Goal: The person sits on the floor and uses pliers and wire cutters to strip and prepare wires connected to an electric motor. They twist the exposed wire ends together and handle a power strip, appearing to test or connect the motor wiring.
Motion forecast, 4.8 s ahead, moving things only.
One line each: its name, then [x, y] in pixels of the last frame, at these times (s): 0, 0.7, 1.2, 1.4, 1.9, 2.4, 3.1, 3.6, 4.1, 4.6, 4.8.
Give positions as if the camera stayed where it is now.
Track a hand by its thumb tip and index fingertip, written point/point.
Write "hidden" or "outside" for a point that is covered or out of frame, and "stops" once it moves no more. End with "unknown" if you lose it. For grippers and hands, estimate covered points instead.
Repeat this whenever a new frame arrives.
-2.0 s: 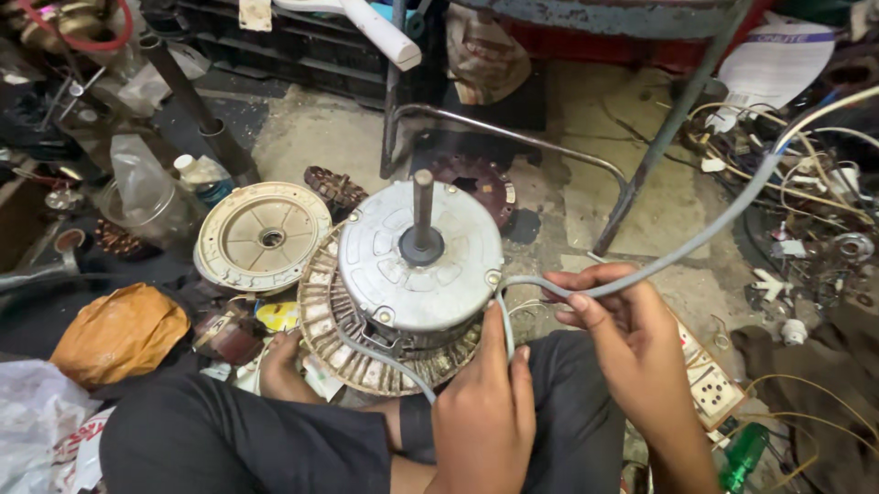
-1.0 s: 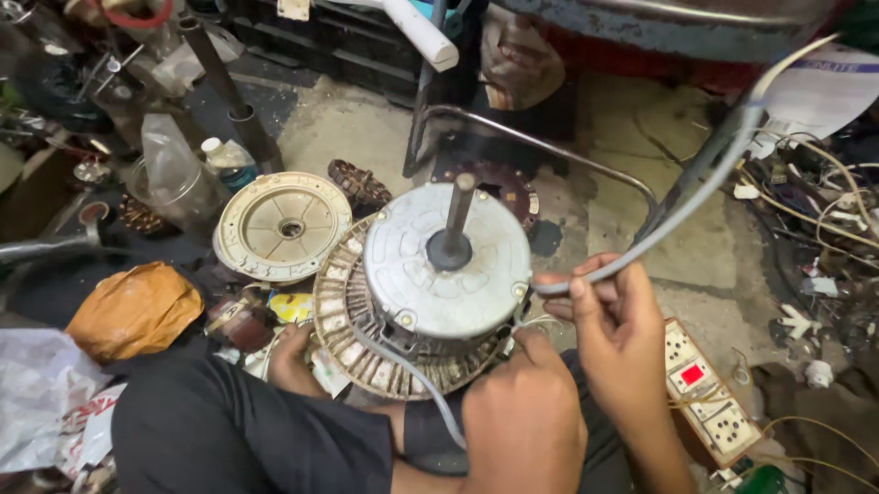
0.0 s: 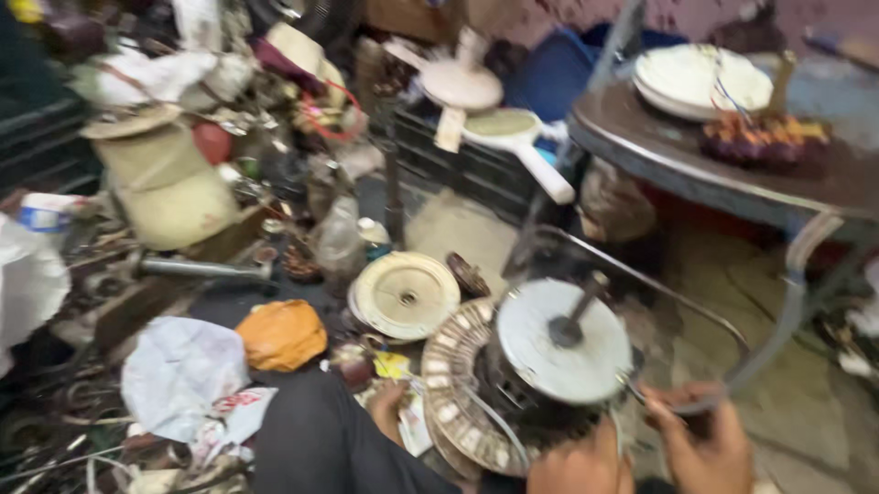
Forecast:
grey motor cable: [646, 399] [657, 459] [644, 345] [622, 346] [627, 343] [632, 368] [569, 402] [567, 253] [633, 295] [582, 453] [570, 456]
left hand: [624, 468]/[609, 429] outside [608, 465]/[609, 474] [601, 449]/[604, 442] outside/[618, 473] outside/[610, 469] outside/[549, 486] [478, 234]/[479, 237] [531, 266]/[525, 263] [538, 292]/[531, 294] [542, 287]/[533, 286]
right hand: [659, 401]/[675, 392] outside [706, 330]/[710, 339] [613, 239]/[610, 247] [589, 222]/[590, 217] [612, 269]/[598, 247] [699, 305]/[729, 313] [748, 331]/[751, 337] [801, 417]/[801, 416] outside/[581, 493] outside/[561, 492]

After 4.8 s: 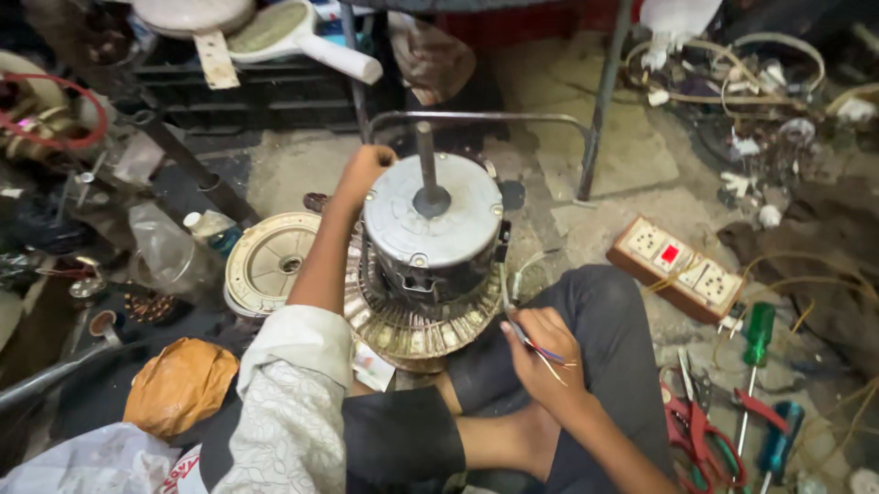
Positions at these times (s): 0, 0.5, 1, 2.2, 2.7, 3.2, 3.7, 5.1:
grey motor cable: [505, 288] [481, 318] [438, 331] [420, 323] [418, 320] [406, 327] [407, 335] [405, 325]
left hand: [408, 166]/[400, 170] [378, 205]/[374, 201] [405, 392]/[403, 357] [394, 290]/[384, 270] [398, 266]/[401, 260] [398, 280]/[395, 275] [402, 332]/[399, 317] [391, 291]/[384, 289]
right hand: [508, 326]/[513, 317] [476, 419]/[481, 412] [398, 385]/[402, 374] [496, 350]/[487, 346] [454, 343]/[450, 330] [443, 346]/[440, 325] [444, 350]/[439, 324] [494, 357]/[487, 351]

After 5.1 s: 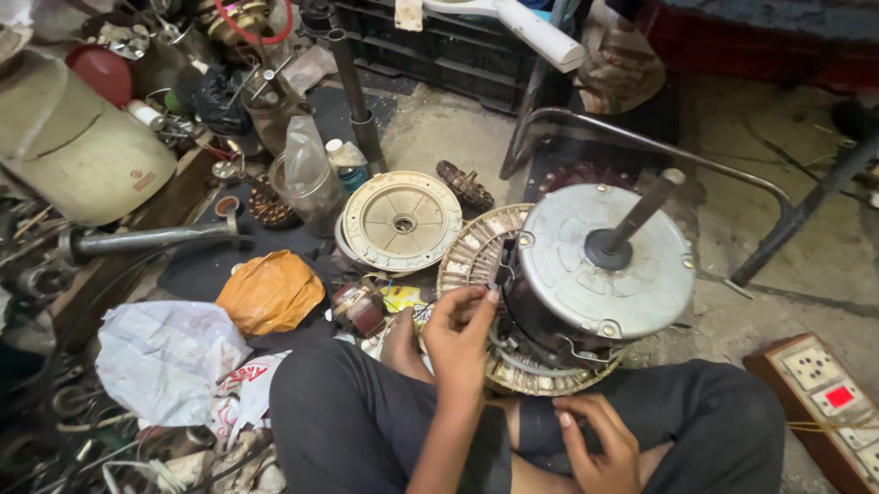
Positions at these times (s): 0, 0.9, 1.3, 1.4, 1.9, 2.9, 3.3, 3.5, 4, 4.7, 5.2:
grey motor cable: [522, 362] [522, 366] [518, 361] [518, 358] [547, 337] stops
left hand: [491, 299]/[483, 292] [485, 286]/[474, 284] [462, 307]/[459, 309] [456, 309]/[455, 312] [475, 349]/[469, 340] [699, 444]/[705, 417] [733, 398]/[745, 406] [712, 407]/[722, 416] [685, 406]/[707, 422] [615, 401]/[630, 420] [638, 368]/[635, 369]
right hand: [566, 414]/[562, 403] [589, 429]/[585, 421] [592, 436]/[589, 428] [589, 435]/[586, 426] outside/[663, 487] [728, 463]/[716, 458] [619, 462]/[627, 477] [612, 486]/[624, 481] [746, 468]/[740, 432] [696, 414]/[693, 407] [851, 484]/[871, 479]

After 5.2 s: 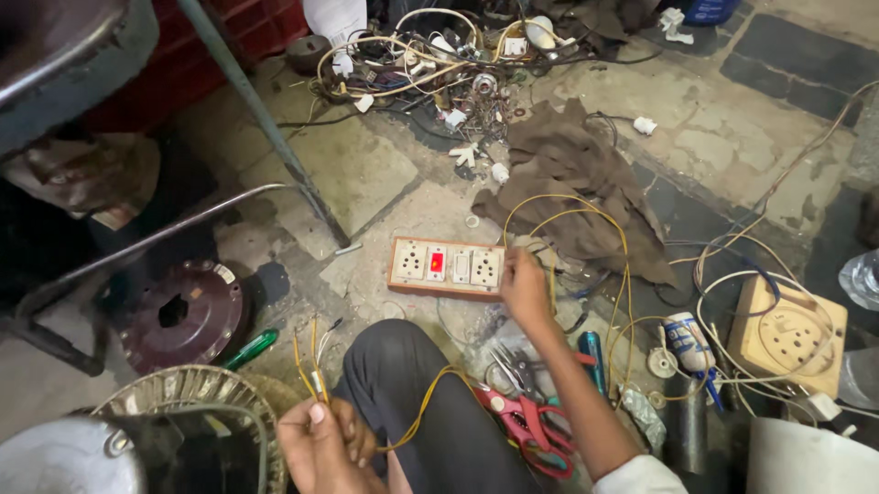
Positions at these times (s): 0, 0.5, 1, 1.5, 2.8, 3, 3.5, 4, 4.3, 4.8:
yellow test lead with plug: [442, 373] [443, 371] [446, 371] [448, 371] outside outside outside outside outside outside
left hand: [314, 409]/[318, 407] [317, 409]/[321, 407] [327, 406]/[333, 402] [332, 409]/[342, 407] outside outside outside outside outside outside
right hand: [508, 269]/[510, 255] [524, 295]/[542, 276] [520, 264]/[517, 261] [498, 261]/[506, 248] [380, 403]/[379, 392] [349, 439]/[345, 424] outside outside outside outside

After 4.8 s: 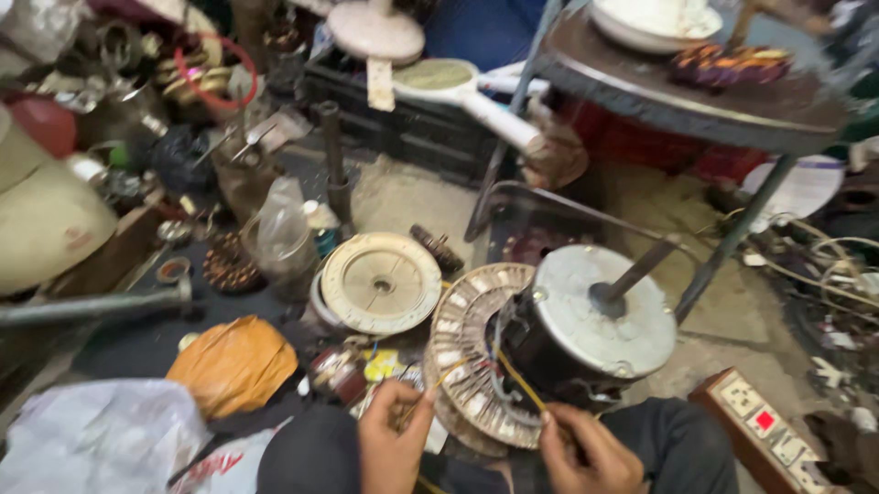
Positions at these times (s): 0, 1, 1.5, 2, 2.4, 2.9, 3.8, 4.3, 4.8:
yellow test lead with plug: [529, 391] outside outside outside outside [658, 373] outside stops
left hand: [431, 398]/[419, 408] [428, 392]/[420, 406] [427, 394]/[419, 407] [420, 391]/[414, 404] [417, 392]/[413, 401] [406, 383]/[397, 392] [427, 392]/[419, 405] [424, 394]/[415, 408] [426, 384]/[418, 398]
right hand: [548, 416]/[553, 407] [539, 417]/[545, 408] [589, 459]/[596, 451] [643, 491]/[652, 481] outside [709, 421]/[721, 410] [735, 379]/[736, 376] stops

